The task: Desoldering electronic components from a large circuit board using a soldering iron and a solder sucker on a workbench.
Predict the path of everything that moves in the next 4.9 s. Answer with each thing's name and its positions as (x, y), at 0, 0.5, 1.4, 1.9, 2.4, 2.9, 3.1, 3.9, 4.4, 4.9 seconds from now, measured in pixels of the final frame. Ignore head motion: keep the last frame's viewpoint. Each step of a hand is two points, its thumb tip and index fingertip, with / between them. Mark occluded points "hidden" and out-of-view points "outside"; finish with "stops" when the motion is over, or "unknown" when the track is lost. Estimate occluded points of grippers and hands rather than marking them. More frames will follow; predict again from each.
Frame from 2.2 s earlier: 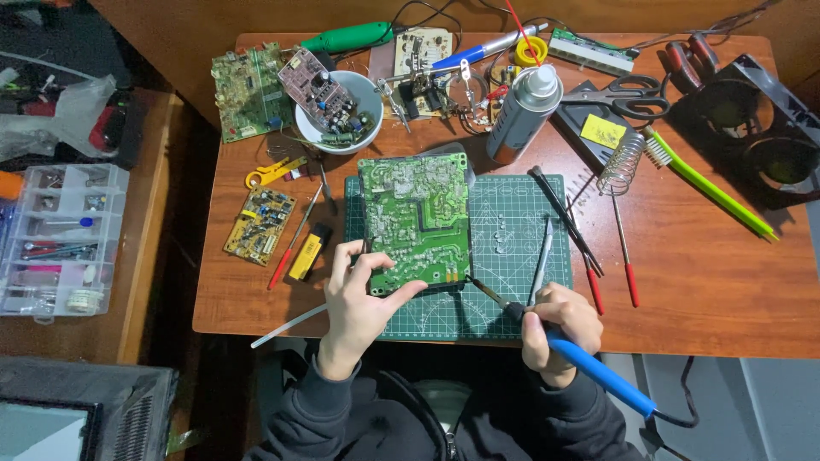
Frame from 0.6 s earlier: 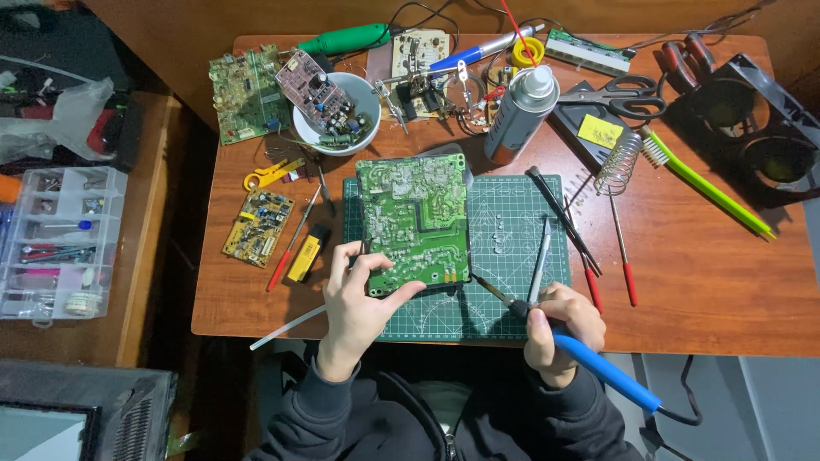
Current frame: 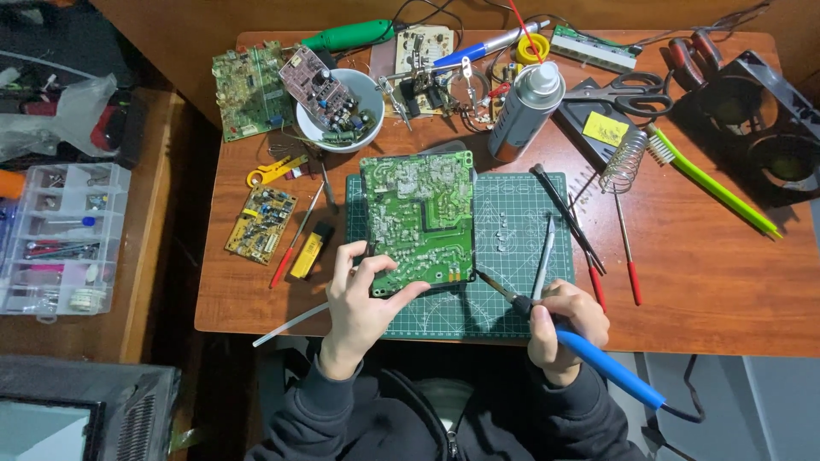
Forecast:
right hand: (538, 303)/(535, 310) (539, 303)/(534, 310) (549, 306)/(549, 312) (545, 300)/(550, 303) (536, 288)/(543, 289) (535, 293)/(537, 300) stops

